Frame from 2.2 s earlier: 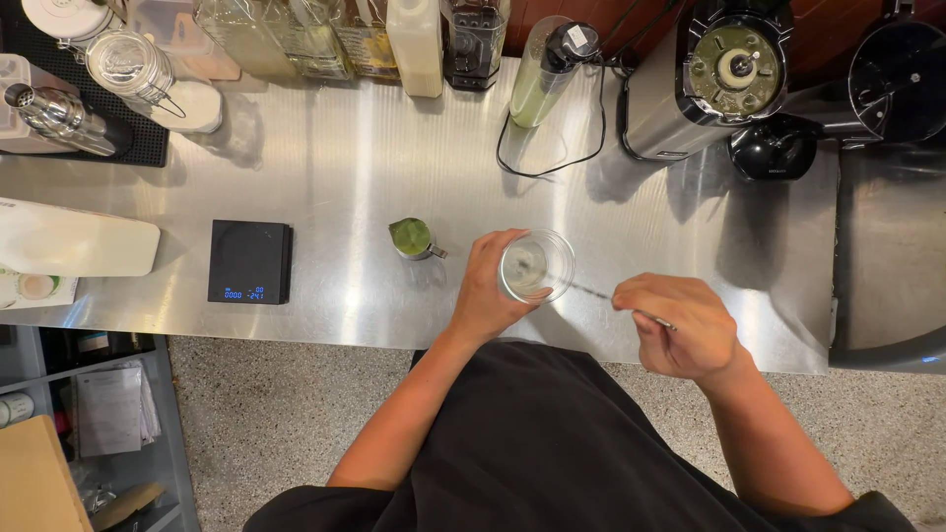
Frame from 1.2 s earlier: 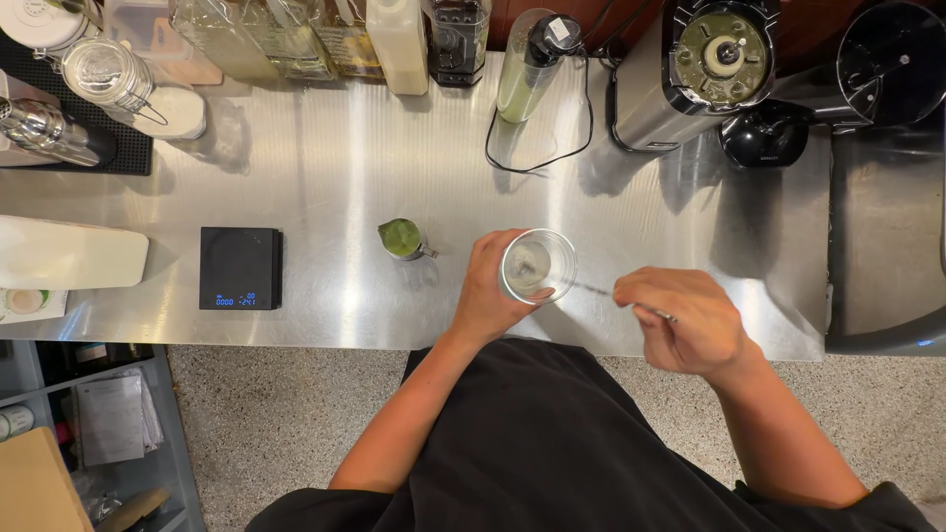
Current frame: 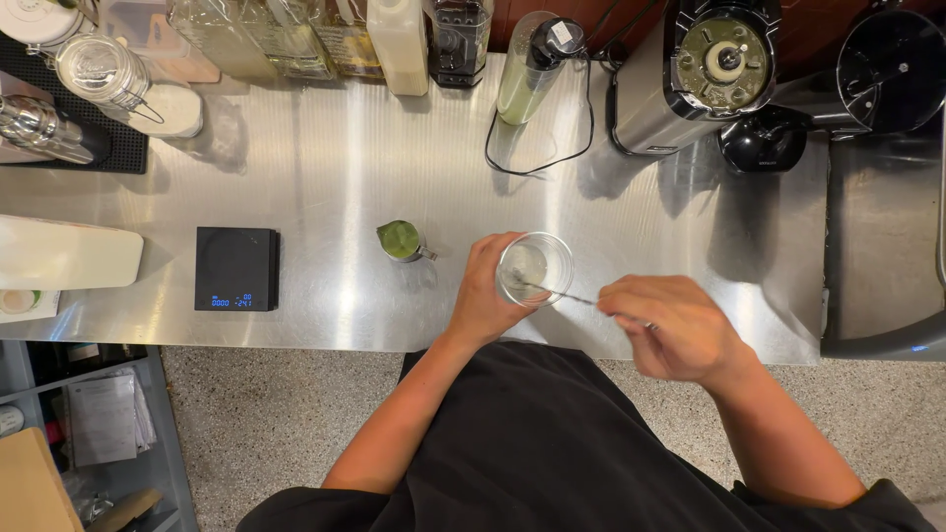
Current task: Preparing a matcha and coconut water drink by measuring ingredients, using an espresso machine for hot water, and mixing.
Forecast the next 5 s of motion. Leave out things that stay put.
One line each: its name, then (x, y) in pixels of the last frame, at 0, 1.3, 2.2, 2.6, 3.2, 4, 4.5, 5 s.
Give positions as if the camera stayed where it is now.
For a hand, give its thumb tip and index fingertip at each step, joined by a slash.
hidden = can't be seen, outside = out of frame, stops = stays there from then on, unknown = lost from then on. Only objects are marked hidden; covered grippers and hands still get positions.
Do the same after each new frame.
clear plastic cup: (532, 270) (531, 268) (526, 250) (520, 241) (511, 216) (579, 269) (751, 454) outside
long twisted metal bar spoon: (582, 300) (584, 285) (629, 302) (658, 298) (726, 18) hidden hidden hidden
left hand: (549, 297)/(524, 236) (550, 296)/(524, 235) (545, 280)/(514, 216) (541, 272)/(507, 209) (540, 239)/(487, 178) (601, 303)/(572, 233) (751, 496)/(782, 430) outside
right hand: (614, 303)/(611, 296) (612, 298)/(607, 289) (703, 307)/(684, 310) (776, 347)/(743, 327) (843, 14)/(806, 20) (635, 164)/(651, 122) (711, 466)/(770, 432) outside

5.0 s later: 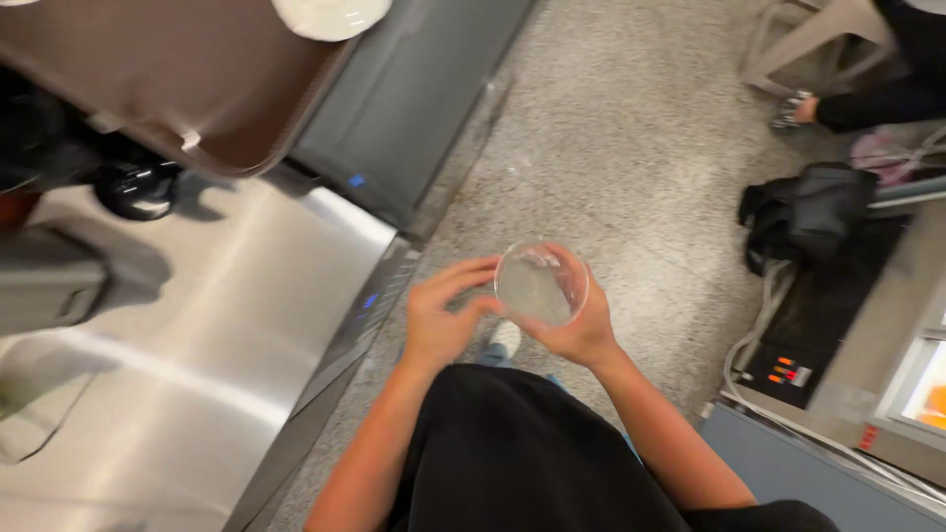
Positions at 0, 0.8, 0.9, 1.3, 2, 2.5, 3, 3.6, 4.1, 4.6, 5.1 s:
clear plastic cup: (541, 285) outside outside outside outside outside (627, 65) (615, 76) (602, 171) (589, 195) (574, 207)
dark gray ice bin lid: (421, 96) (421, 96) (421, 96) (421, 96) (421, 96) (421, 96) (488, 118) (562, 67) stops
metal ice scoop: hidden hidden hidden hidden hidden hidden hidden hidden hidden (462, 88) (484, 114)
left hand: (500, 303)/(491, 268) (640, 38)/(630, 35) outside outside outside (504, 141)/(493, 140) (519, 149)/(511, 139) (639, 65)/(591, 77) (606, 157)/(581, 179) (587, 180)/(567, 205) (571, 196)/(552, 218)
right hand: (514, 318)/(549, 247) outside outside outside outside (682, 12)/outside (644, 92)/(603, 53) (643, 77)/(585, 77) (501, 93)/(501, 98) (457, 107)/(458, 107) (491, 107)/(488, 100)

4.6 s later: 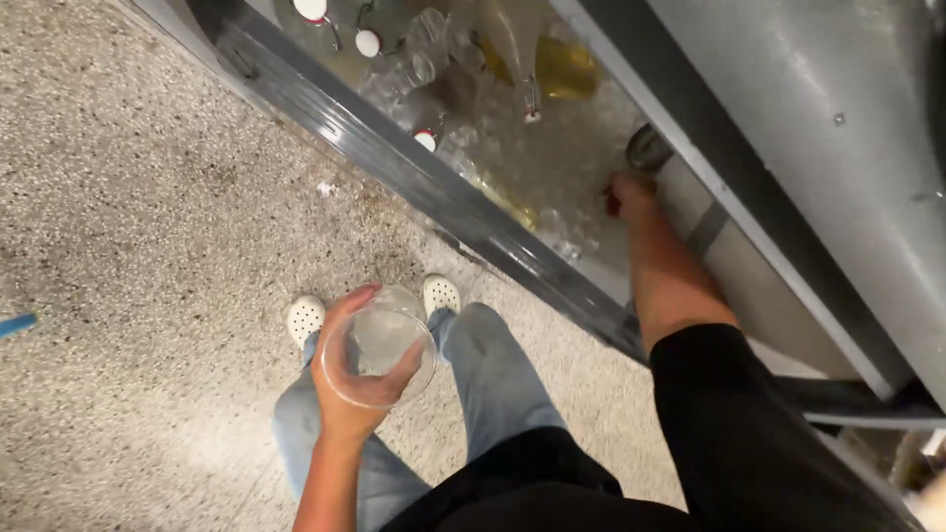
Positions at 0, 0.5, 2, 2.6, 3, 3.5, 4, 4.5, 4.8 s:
clear plastic cup: (378, 344) (346, 302) (396, 303) (451, 354) (455, 357) (417, 370) (406, 399) (346, 382) (276, 350)
dark gray ice bin lid: (724, 185) (724, 185) (724, 185) (724, 185) (724, 185) (724, 185) (724, 185) (724, 185) (618, 141)
metal ice scoop: (646, 149) (593, 179) (526, 140) (575, 297) (524, 339) (556, 394) (590, 362) (630, 177) hidden
left hand: (417, 343)/(364, 293) (389, 304)/(339, 253) (433, 307)/(383, 254) (460, 342)/(431, 301) (452, 348)/(437, 306) (446, 353)/(395, 313) (449, 371)/(383, 327) (420, 354)/(337, 303) (384, 333)/(274, 275)
right hand: (617, 135)/(617, 138) (602, 192)/(612, 190) (566, 182)/(564, 188) (629, 343)/(619, 338) (602, 387)/(598, 386) (642, 475)/(622, 447) (646, 446)/(645, 442) (664, 217)/(675, 202) (734, 163)/(690, 114)

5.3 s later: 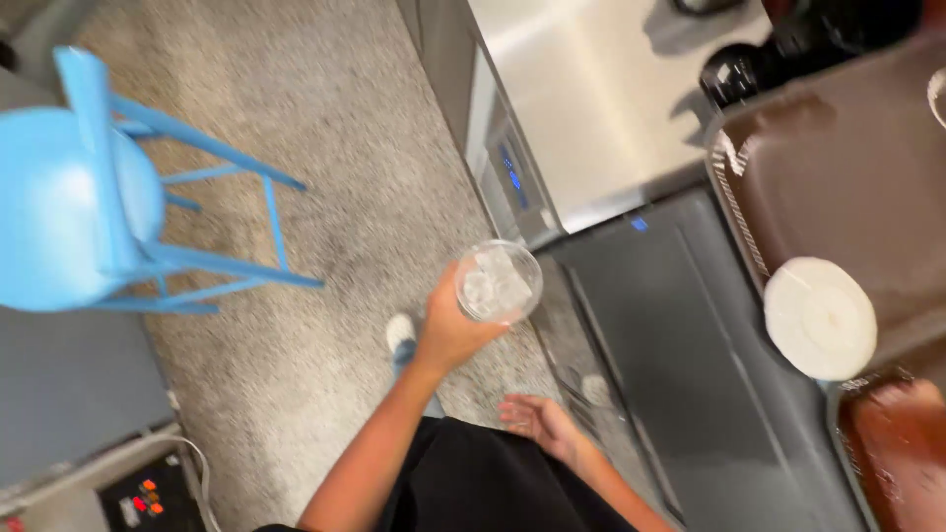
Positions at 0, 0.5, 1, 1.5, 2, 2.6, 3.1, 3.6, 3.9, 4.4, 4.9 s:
clear plastic cup: (497, 284) (330, 66) outside outside outside outside stops
left hand: (512, 313)/(490, 261) (363, 116)/(345, 76) outside outside outside outside outside outside outside outside outside
right hand: (523, 396)/(508, 397) (399, 179)/(388, 184) outside outside outside outside outside outside outside outside outside

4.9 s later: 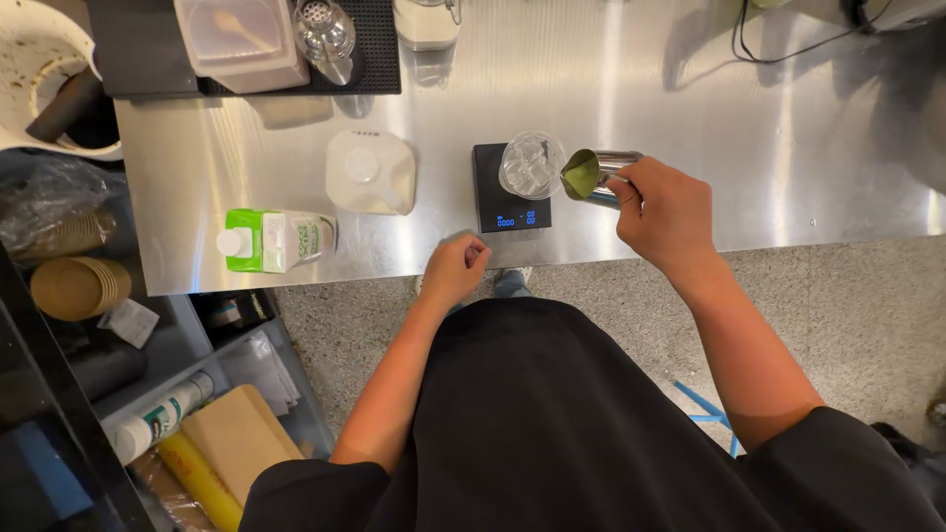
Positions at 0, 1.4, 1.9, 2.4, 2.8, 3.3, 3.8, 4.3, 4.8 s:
small steel matcha pitcher: (597, 176) (559, 160) (555, 151) (563, 136) (573, 136) (588, 152) (573, 162) (557, 143) (563, 125)
right hand: (615, 180)/(622, 183) (574, 169)/(581, 172) (569, 158)/(581, 164) (578, 145)/(588, 150) (585, 144)/(597, 150) (591, 169)/(611, 175) (572, 184)/(592, 192) (557, 171)/(578, 177) (563, 153)/(587, 164)

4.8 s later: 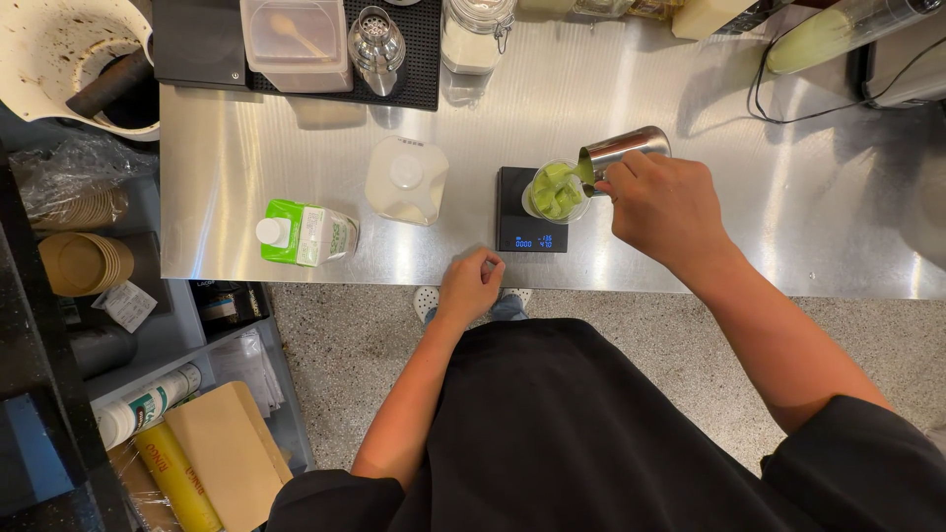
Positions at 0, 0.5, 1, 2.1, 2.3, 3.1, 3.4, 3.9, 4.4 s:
small steel matcha pitcher: (622, 157) (636, 162) (625, 174) (620, 168) (618, 173) (637, 183) (643, 208) (583, 350) (520, 352)
left hand: (501, 267)/(497, 267) (503, 266)/(498, 266) (504, 267)/(499, 267) (514, 256)/(509, 256) (516, 256)/(511, 257) (500, 280)/(496, 279) (491, 301)/(486, 298) (518, 390)/(513, 397) (482, 370)/(481, 368)
right hand: (604, 182)/(627, 195) (615, 190)/(634, 200) (601, 211)/(624, 216) (611, 221)/(625, 232) (610, 223)/(627, 234) (653, 201)/(648, 207) (679, 233)/(665, 239) (605, 376)/(600, 379) (536, 369)/(529, 370)

